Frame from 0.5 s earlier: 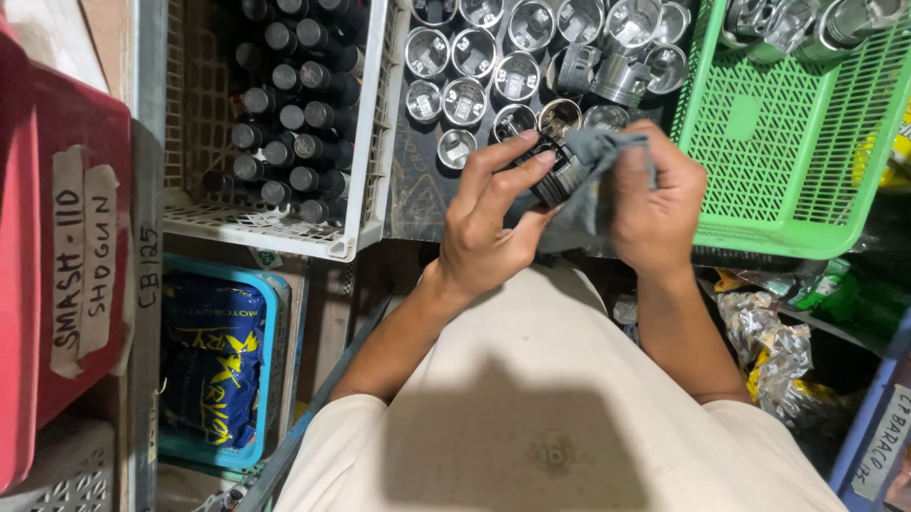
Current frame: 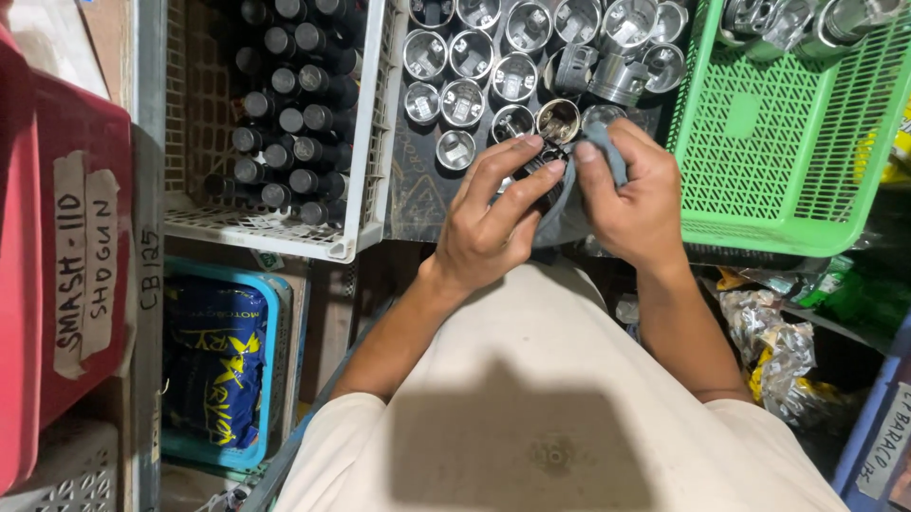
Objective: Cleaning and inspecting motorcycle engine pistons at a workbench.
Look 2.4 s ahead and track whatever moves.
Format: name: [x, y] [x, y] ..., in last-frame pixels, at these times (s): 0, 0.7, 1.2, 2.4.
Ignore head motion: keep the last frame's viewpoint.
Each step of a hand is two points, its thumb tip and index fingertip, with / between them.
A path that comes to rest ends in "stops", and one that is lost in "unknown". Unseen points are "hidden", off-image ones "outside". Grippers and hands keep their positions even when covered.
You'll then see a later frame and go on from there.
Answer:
dark metal piston with ring grooves: [545, 169] [550, 175] [552, 175] [565, 156]
blue-grey cleaning rag: [592, 159] [599, 186] [590, 192] [589, 215]
left hand: [538, 184]/[563, 165] [531, 191]/[557, 170] [552, 197]/[544, 156] [564, 192]/[550, 112]
right hand: [581, 145]/[584, 173] [639, 129]/[619, 163] [574, 194]/[572, 204] [568, 213]/[561, 198]

